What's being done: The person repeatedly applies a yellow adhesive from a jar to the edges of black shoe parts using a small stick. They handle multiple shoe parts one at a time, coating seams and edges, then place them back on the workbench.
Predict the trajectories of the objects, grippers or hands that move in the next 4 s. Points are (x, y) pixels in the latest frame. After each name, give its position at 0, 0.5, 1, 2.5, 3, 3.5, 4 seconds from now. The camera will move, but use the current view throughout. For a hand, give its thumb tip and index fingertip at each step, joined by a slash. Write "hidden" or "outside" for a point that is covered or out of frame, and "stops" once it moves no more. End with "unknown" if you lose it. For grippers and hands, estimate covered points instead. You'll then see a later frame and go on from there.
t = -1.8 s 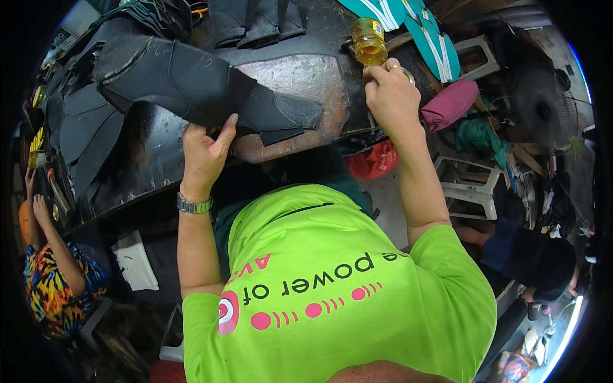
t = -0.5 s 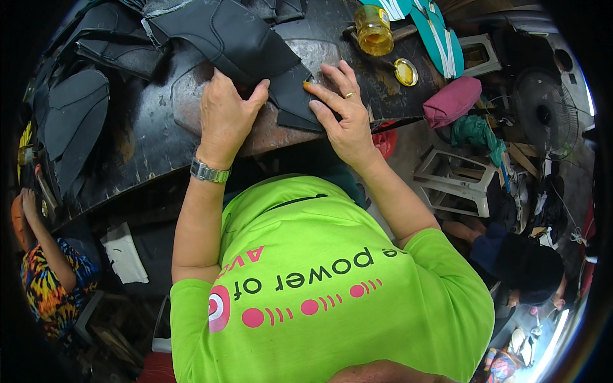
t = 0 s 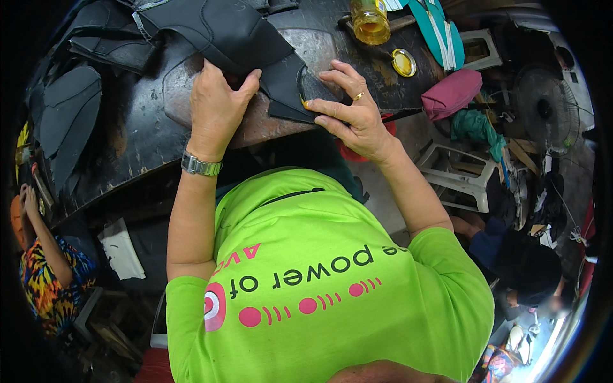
black shoe upper: (227, 38) (225, 39) (232, 80) (246, 89) (249, 32) (229, 9) (221, 11)
left hand: (259, 73)/(230, 53) (252, 75)/(231, 58) (247, 125)/(224, 126) (251, 97)/(234, 68) (235, 45)/(228, 37) (224, 22)/(234, 5) (209, 14)/outside
right hand: (319, 121)/(309, 107) (324, 135)/(328, 115) (360, 82)/(367, 61) (359, 83)/(350, 70) (315, 46)/outside (317, 18)/outside (302, 29)/outside

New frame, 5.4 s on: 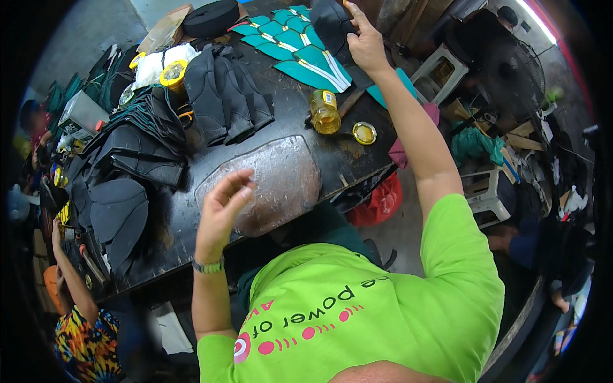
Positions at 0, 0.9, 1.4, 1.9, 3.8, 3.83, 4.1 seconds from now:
black shoe upper: (332, 27) (313, 32) (326, 61) stops
black shoe upper: (203, 91) (201, 78) (214, 105) (228, 188) (226, 209) stops
left hand: (247, 192)/(250, 173) (218, 94)/(181, 84) (215, 131)/(202, 108) (223, 204)/(204, 177) (261, 215)/(268, 222) (259, 214)/(267, 223) (256, 211)/(263, 229)
right hand: (350, 34)/(348, 3) (322, 44)/(322, 22) (334, 158)/(332, 125) (331, 155)/(334, 136) (279, 189)/(273, 147) (279, 190)/(273, 149) (286, 187)/(270, 171)

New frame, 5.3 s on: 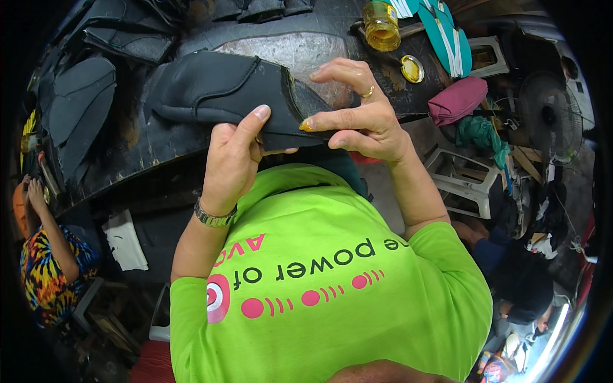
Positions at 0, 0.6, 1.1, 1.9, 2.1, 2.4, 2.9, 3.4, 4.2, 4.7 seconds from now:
black shoe upper: (235, 94) (226, 84) (257, 73) (253, 91) (260, 90) (261, 98) (244, 37) (251, 71) (250, 97) (249, 96)
left hand: (259, 106)/(286, 117) (253, 96)/(274, 102) (266, 123)/(268, 101) (258, 118)/(259, 92) (262, 107)/(255, 84) (275, 92)/(267, 61) (245, 39)/(256, 21) (272, 53)/(284, 36) (264, 81)/(280, 61) (264, 79)/(278, 57)
right hand: (326, 149)/(311, 125) (350, 154)/(340, 120) (372, 69)/(387, 41) (345, 97)/(328, 81) (346, 99)/(329, 86) (359, 92)/(348, 81) (372, 63)/(375, 43) (381, 63)/(379, 53) (361, 53)/(354, 38) (366, 58)/(352, 31)

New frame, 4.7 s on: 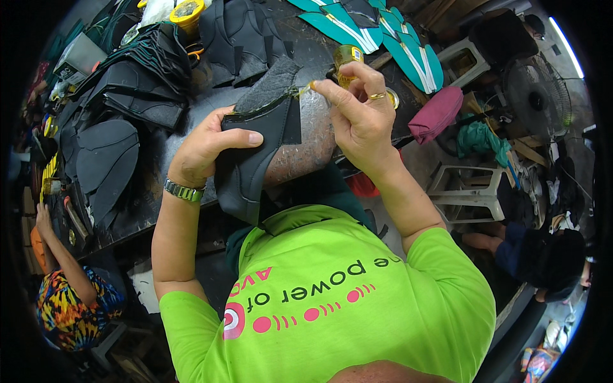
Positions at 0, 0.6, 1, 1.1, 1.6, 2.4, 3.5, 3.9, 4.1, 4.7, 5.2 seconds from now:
black shoe upper: (249, 151) (244, 151) (245, 154) (244, 151) (246, 153) (212, 124) (244, 162) stops
left hand: (258, 137)/(267, 116) (252, 136)/(263, 113) (250, 137)/(261, 113) (248, 136)/(259, 113) (258, 137)/(268, 115) (206, 83)/(212, 74) (265, 168)/(279, 162) (265, 174)/(279, 173) (264, 178)/(279, 177) (265, 179)/(280, 175) (251, 173)/(270, 168)
right hand: (334, 103)/(314, 86) (311, 125)/(293, 107) (311, 150)/(291, 148) (310, 156)/(292, 159) (326, 111)/(304, 100) (275, 159)/(291, 76) (350, 96)/(353, 85) (358, 107)/(350, 97) (337, 130)/(311, 119) (315, 142)/(291, 134) (339, 151)/(323, 143)

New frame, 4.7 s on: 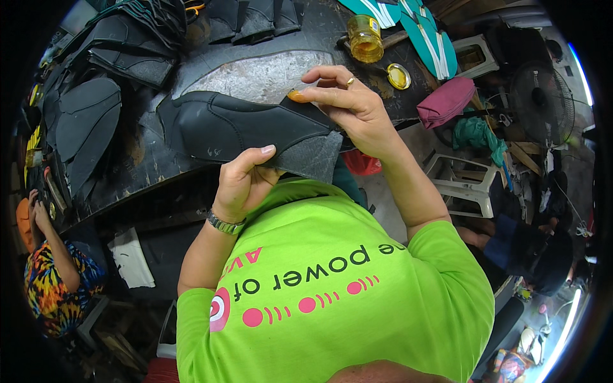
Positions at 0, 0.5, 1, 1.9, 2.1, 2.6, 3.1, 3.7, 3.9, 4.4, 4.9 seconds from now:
black shoe upper: (244, 129) (241, 126) (257, 118) (268, 121) (270, 120) (265, 121) (254, 122) (226, 80) (234, 82) outside outside
left hand: (259, 146)/(278, 144) (245, 139)/(268, 135) (314, 192)/(326, 172) (263, 110)/(273, 95) (265, 109)/(276, 94) (259, 104)/(274, 92) (248, 101)/(263, 88) (204, 56)/(212, 49) (215, 55)/(226, 42) (243, 113)/(239, 98) (243, 115)/(241, 104)
right hand: (321, 110)/(297, 98) (346, 124)/(332, 112) (330, 108)/(343, 47) (322, 89)/(307, 63) (323, 87)/(307, 66) (321, 102)/(297, 89) (318, 118)/(294, 119) (254, 146)/(287, 57) (255, 132)/(297, 45) outside outside

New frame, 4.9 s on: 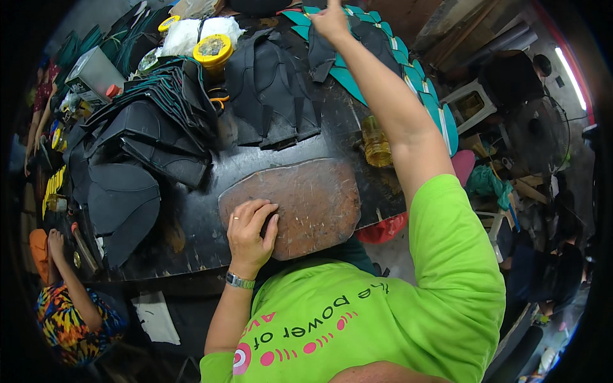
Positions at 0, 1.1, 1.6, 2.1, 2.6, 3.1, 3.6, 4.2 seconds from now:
black shoe upper: (321, 50) (336, 98) stops
black shoe upper: (245, 91) (253, 219) (280, 233) (277, 238) (281, 241) (282, 238) (289, 241) (313, 248)
left hand: (274, 217)/(273, 207) (287, 222)/(286, 198) (295, 232)/(303, 217) (296, 240)/(311, 221) (295, 242)/(312, 230) (288, 238)/(307, 226) (308, 233)/(323, 220) (302, 251)/(303, 224)
right hand: (311, 16)/outside (333, 195)/(327, 177) (375, 173)/(375, 147) (377, 196)/(366, 180) (345, 219)/(325, 209) (356, 233)/(341, 234) (346, 238)/(367, 178) (347, 216)/(353, 169)

